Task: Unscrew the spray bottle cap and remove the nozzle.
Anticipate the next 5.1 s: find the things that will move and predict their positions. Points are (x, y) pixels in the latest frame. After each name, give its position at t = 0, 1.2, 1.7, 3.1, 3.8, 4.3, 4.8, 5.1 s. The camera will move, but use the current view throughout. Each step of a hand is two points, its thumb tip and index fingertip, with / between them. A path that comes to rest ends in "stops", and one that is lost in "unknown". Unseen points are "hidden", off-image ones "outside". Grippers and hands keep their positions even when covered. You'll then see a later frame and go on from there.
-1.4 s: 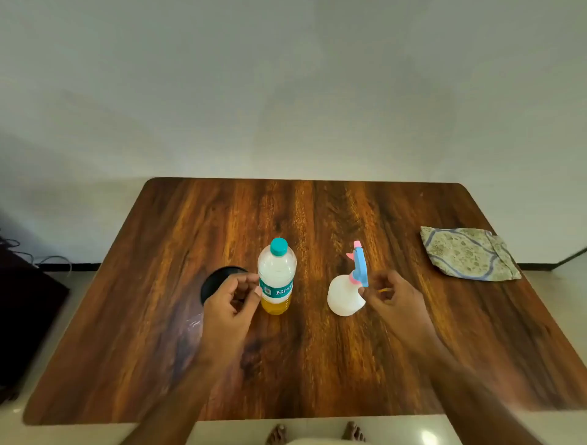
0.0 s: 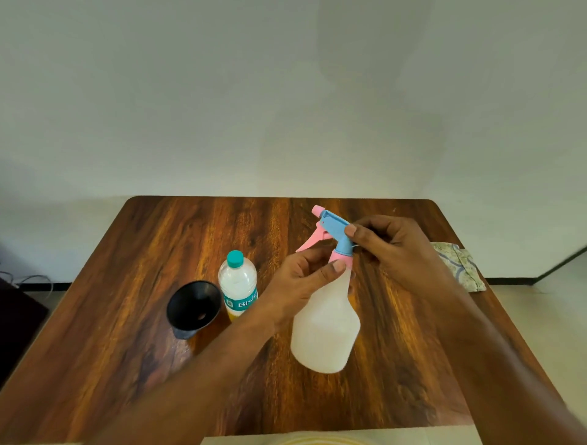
white spray bottle body: (327, 326) (321, 309) (330, 300) (340, 306) (341, 305) (351, 301) (348, 304) (343, 308)
blue and pink spray nozzle with tube: (333, 229) (283, 215) (279, 201) (293, 201) (303, 203) (309, 198) (299, 190) (290, 173)
left hand: (343, 262)/(344, 245) (296, 235)/(311, 231) (293, 223)/(313, 217) (309, 223)/(327, 218) (318, 224)/(333, 220) (325, 220)/(338, 214) (318, 211)/(322, 204) (308, 193)/(318, 192)
right hand: (350, 228)/(345, 229) (346, 323)/(313, 292) (365, 293)/(310, 299) (379, 290)/(319, 288) (381, 315)/(326, 283) (387, 309)/(335, 274) (357, 324)/(342, 270) (347, 334)/(343, 276)

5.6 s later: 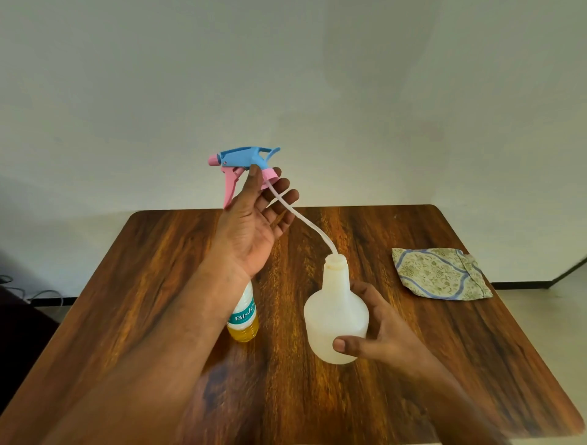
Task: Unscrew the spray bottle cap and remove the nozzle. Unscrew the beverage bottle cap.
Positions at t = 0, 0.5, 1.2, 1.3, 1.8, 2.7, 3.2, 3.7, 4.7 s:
white spray bottle body: (336, 318) (356, 314) (386, 329) (399, 330) (400, 320) (320, 344) (314, 344) (299, 363) (299, 363)
blue and pink spray nozzle with tube: (243, 162) (240, 164) (286, 166) (305, 200) (308, 344) (270, 393) (268, 392) (262, 397) (262, 397)
clear beverage bottle with teal label: (241, 312) (241, 312) (241, 312) (241, 312) (241, 312) (241, 312) (241, 312) (241, 312) (274, 318)
teal bottle cap: (228, 272) (228, 272) (228, 272) (228, 272) (228, 272) (228, 272) (228, 272) (228, 272) (277, 263)
left hand: (261, 173)/(280, 176) (254, 163)/(272, 170) (296, 182)/(298, 188) (312, 226)/(308, 222) (309, 355)/(302, 340) (263, 388)/(261, 365) (260, 388)/(253, 369) (238, 317)/(211, 288) (288, 321)/(268, 266)
right hand: (338, 349)/(339, 287) (339, 350)/(343, 291) (358, 375)/(358, 315) (374, 378)/(372, 320) (382, 365)/(387, 314) (323, 375)/(339, 331) (321, 375)/(338, 329) (332, 374)/(361, 327) (260, 343)/(290, 269)

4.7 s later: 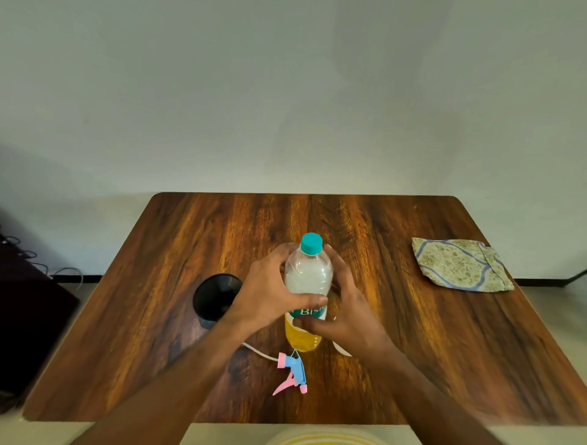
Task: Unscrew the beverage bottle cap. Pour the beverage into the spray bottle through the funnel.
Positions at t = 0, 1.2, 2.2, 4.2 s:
clear beverage bottle with teal label: (307, 296) (335, 322) (338, 330) (430, 335)
teal bottle cap: (312, 243) (328, 239) (307, 211) (279, 314)
left hand: (325, 299)/(303, 246) (338, 244)/(346, 226) (314, 224)/(314, 209) (207, 324)/(212, 331)
right hand: (297, 318)/(326, 249) (304, 322)/(341, 248) (308, 334)/(344, 257) (409, 338)/(442, 289)

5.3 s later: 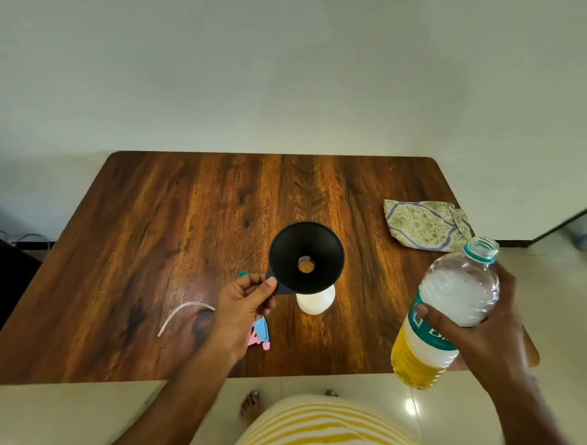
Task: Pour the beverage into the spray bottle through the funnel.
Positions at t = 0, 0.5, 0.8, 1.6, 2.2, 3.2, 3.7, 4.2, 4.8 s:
clear beverage bottle with teal label: (442, 315) (472, 300) (462, 295) (427, 291) (423, 295) (428, 294) (429, 293) stops
black funnel: (306, 258) (331, 266) (330, 264) (324, 260) stops
left hand: (272, 284)/(275, 282) (298, 290)/(299, 288) (299, 288)/(297, 287) (294, 284)/(294, 285) stops
right hand: (428, 325)/(479, 257) (460, 312)/(494, 242) (440, 303)/(476, 238) (398, 300)/(401, 233) (390, 302)/(380, 243) (391, 299)/(370, 241) (392, 299)/(369, 243) (394, 299)/(369, 248) (396, 303)/(369, 252)

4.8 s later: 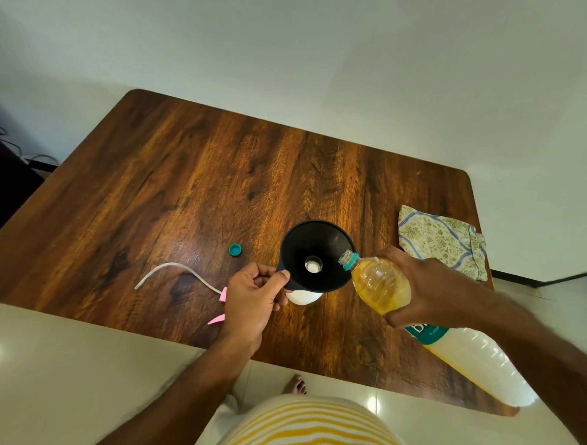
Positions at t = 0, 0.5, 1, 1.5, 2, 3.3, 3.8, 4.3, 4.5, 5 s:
clear beverage bottle with teal label: (429, 325) (430, 325) (431, 324) (432, 324) (434, 323) (439, 323) (444, 322) (446, 322) stops

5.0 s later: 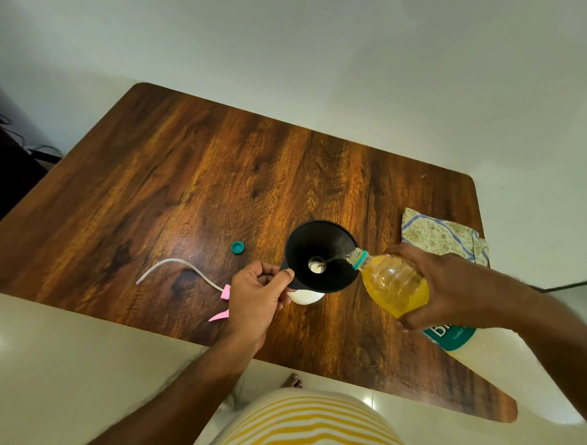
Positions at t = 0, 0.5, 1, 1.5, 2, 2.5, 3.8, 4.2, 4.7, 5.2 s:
clear beverage bottle with teal label: (453, 328) (456, 327) (457, 326) (458, 326) (460, 326) (461, 324) (463, 322) (465, 322) stops

